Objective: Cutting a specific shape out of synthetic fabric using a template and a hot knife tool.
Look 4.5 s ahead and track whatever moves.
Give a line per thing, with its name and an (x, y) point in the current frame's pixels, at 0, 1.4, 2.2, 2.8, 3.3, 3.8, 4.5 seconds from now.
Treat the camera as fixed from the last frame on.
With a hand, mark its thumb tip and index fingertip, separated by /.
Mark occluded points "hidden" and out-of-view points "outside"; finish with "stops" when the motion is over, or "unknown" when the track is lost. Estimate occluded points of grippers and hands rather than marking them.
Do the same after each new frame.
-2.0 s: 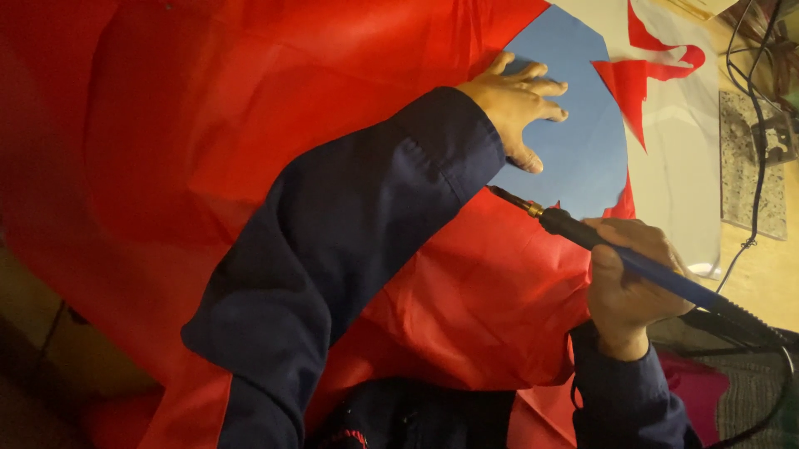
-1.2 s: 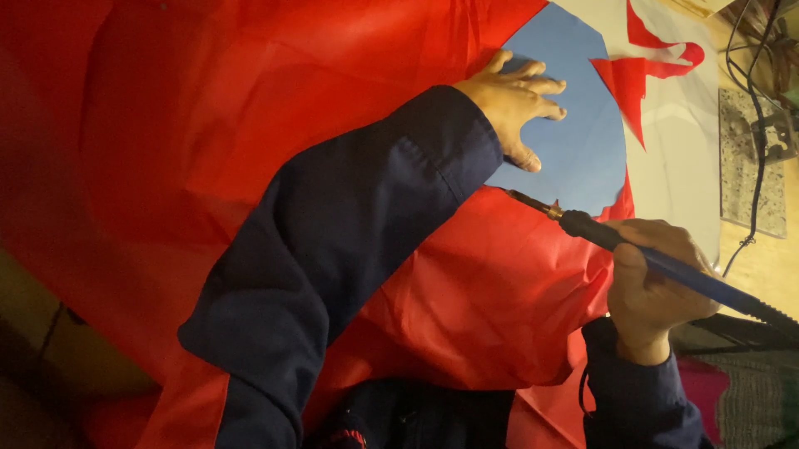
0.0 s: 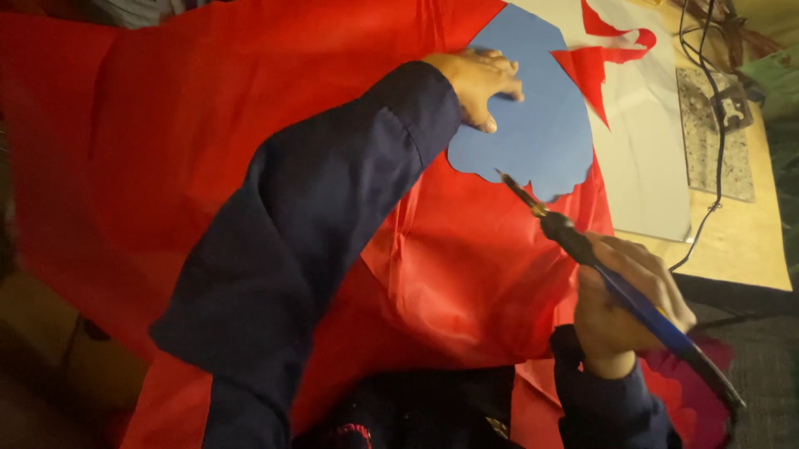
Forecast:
blue and black soldering iron (hot knife): (599, 267) (506, 208) (500, 214) (517, 224) (544, 223) (566, 220) (564, 219)
left hand: (494, 132)/(520, 100) (498, 137)/(515, 92) (500, 137)/(514, 93) (495, 149)/(509, 94) (493, 153)/(509, 94) stops
right hand: (586, 273)/(605, 250) (484, 197)/(506, 185) (483, 206)/(504, 199) (500, 217)/(521, 208) (530, 215)/(542, 202) (554, 209)/(559, 203) (551, 210)/(563, 200)

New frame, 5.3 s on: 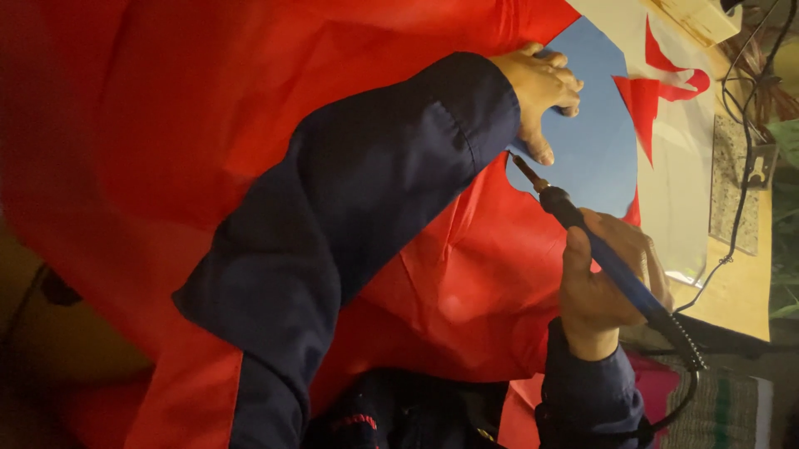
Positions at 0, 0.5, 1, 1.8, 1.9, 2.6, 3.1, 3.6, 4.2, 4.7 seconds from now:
blue and black soldering iron (hot knife): (592, 241) (591, 250) (609, 266) (750, 261) (765, 256) outside outside outside outside outside
left hand: (551, 168)/(569, 116) (551, 170)/(569, 115) (549, 169)/(571, 114) (548, 170)/(573, 116) (545, 168)/(571, 119) (565, 198)/(576, 136) (574, 205)/(585, 135) (558, 226)/(577, 133) stops
right hand: (577, 231)/(590, 220) (579, 247)/(592, 234) (598, 263)/(608, 248) (745, 248)/(745, 254) (746, 249)/(753, 251) outside outside outside outside outside

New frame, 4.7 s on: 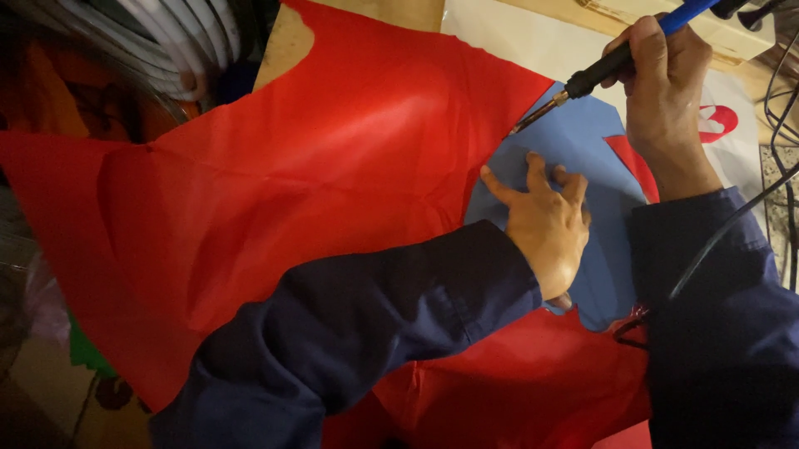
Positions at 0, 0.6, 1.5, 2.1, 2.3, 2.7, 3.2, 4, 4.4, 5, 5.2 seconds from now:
blue and black soldering iron (hot knife): (649, 35) (648, 29) (655, 24) (652, 23) (652, 22) (655, 22) (658, 20) (665, 19) (670, 17) (661, 10) (662, 11)
right hand: (644, 22)/(610, 56) (643, 15)/(611, 50) (653, 7)/(624, 46) outside/(647, 35) outside/(650, 39) outside/(662, 22) outside/(675, 2) outside outside (680, 23)/outside outside

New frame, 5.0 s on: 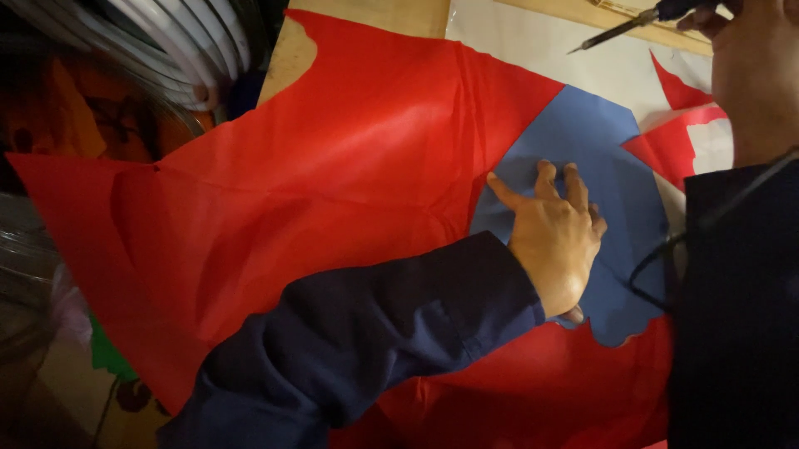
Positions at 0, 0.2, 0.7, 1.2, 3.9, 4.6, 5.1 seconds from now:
blue and black soldering iron (hot knife): (680, 5) (680, 6) (657, 20) (646, 24) hidden (707, 116) (646, 118)
left hand: (575, 334)/(595, 211) (575, 334)/(593, 212) (574, 333)/(594, 208) (574, 336)/(596, 213) (576, 327)/(596, 210) (578, 282)/(595, 248) (578, 295)/(596, 250)
right hand: (701, 17)/outside outside (670, 17)/(640, 10) (641, 23)/(634, 16) unknown

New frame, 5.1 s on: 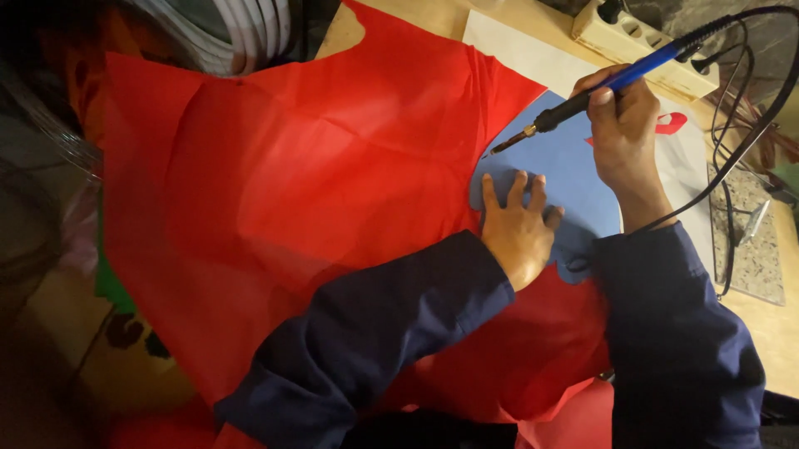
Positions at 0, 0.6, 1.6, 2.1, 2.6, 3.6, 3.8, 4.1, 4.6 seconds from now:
blue and black soldering iron (hot knife): (595, 91) (588, 89) (602, 72) (609, 69) (618, 65) (594, 76) (585, 80) (583, 79) (602, 71)
left hand: (542, 243)/(558, 210) (543, 248)/(558, 211) (538, 254)/(554, 214) (533, 258)/(555, 214) (539, 256)/(554, 213) stops
right hand: (601, 81)/(584, 86) (593, 85)/(577, 85) (604, 63)/(585, 74) (611, 59)/(594, 68) (623, 54)/(609, 63) (596, 68)/(576, 75) (588, 73)/(569, 76) (586, 75)/(569, 76) (604, 60)/(585, 71)

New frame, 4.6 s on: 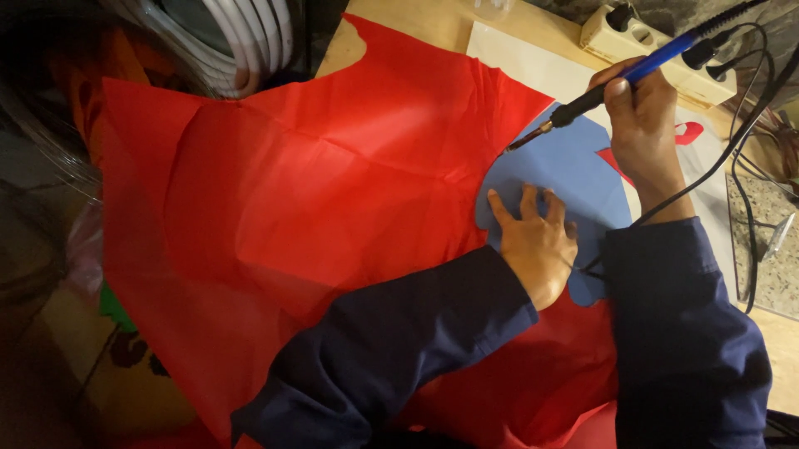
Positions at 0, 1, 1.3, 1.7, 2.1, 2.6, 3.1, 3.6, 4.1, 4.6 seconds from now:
blue and black soldering iron (hot knife): (613, 84) (665, 66) (650, 82) (597, 106) (579, 115) (574, 117) (581, 107) (591, 98) (601, 94) (614, 86)
left hand: (550, 280)/(568, 228) (557, 264)/(569, 233) (555, 266)/(568, 243) (555, 263)/(563, 254) (554, 264)/(560, 252) (552, 267)/(560, 250) (556, 270)/(564, 251) (557, 273)/(563, 250) (556, 280)/(564, 250) (557, 280)/(564, 251)
right hand: (615, 73)/(595, 84) (669, 59)/(653, 64) (663, 68)/(646, 70) (604, 103)/(583, 100) (586, 122)/(565, 109) (581, 122)/(558, 113) (585, 99)/(566, 103) (596, 89)/(578, 92) (604, 85)/(586, 87) (617, 75)/(600, 81)

